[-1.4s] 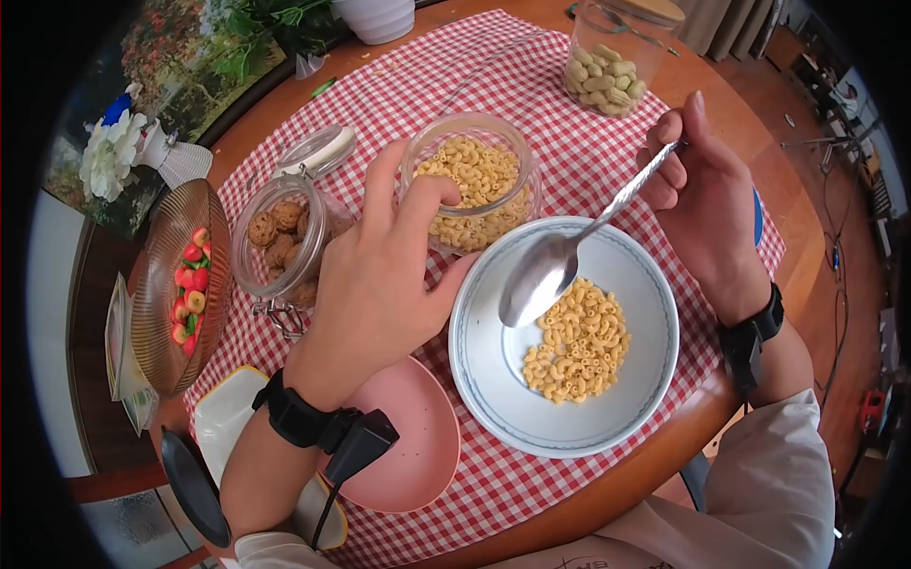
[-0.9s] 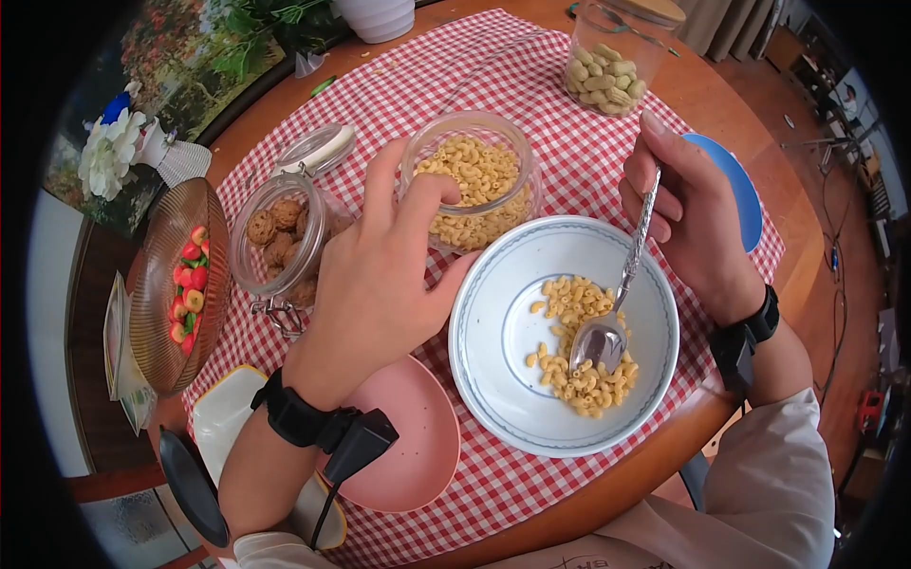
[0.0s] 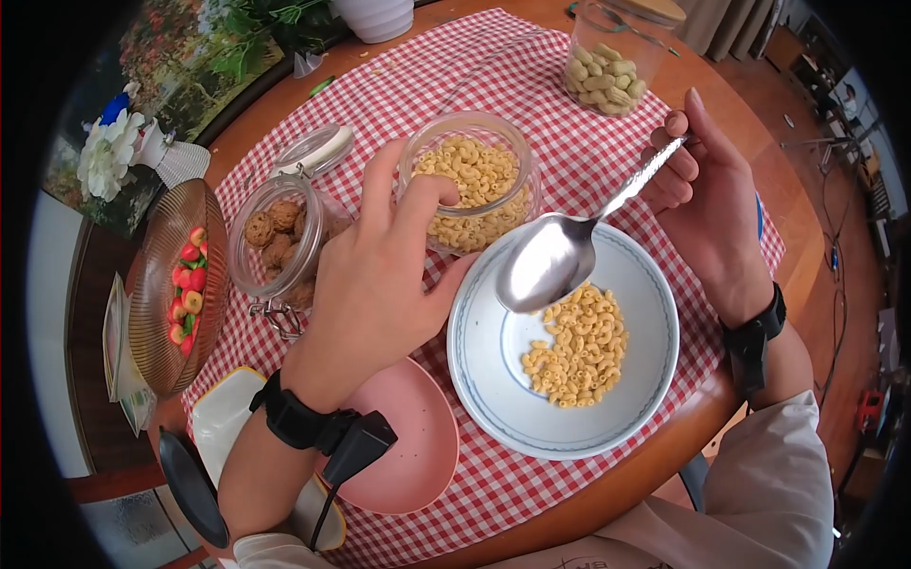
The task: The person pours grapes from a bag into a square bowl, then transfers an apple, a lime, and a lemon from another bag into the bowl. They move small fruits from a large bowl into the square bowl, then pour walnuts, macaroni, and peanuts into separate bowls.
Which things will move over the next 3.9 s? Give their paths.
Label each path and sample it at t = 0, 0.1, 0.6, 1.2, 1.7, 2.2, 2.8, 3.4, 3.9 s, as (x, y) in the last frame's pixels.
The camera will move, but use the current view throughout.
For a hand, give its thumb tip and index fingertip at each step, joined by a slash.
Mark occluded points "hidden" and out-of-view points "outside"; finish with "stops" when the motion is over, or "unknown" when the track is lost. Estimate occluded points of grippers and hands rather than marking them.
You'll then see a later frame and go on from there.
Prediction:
metal spoon with patterned handle: (589, 225) (580, 235) (611, 301) (547, 171) (595, 314) (598, 277) (572, 254) (613, 308) (569, 230)
right hand: (694, 98)/(672, 125) (696, 95)/(674, 132) (661, 110)/(652, 184) (687, 93)/(665, 121) (690, 117)/(648, 196) (647, 111)/(639, 166) (677, 97)/(642, 149) (636, 120)/(627, 183) (669, 103)/(640, 130)

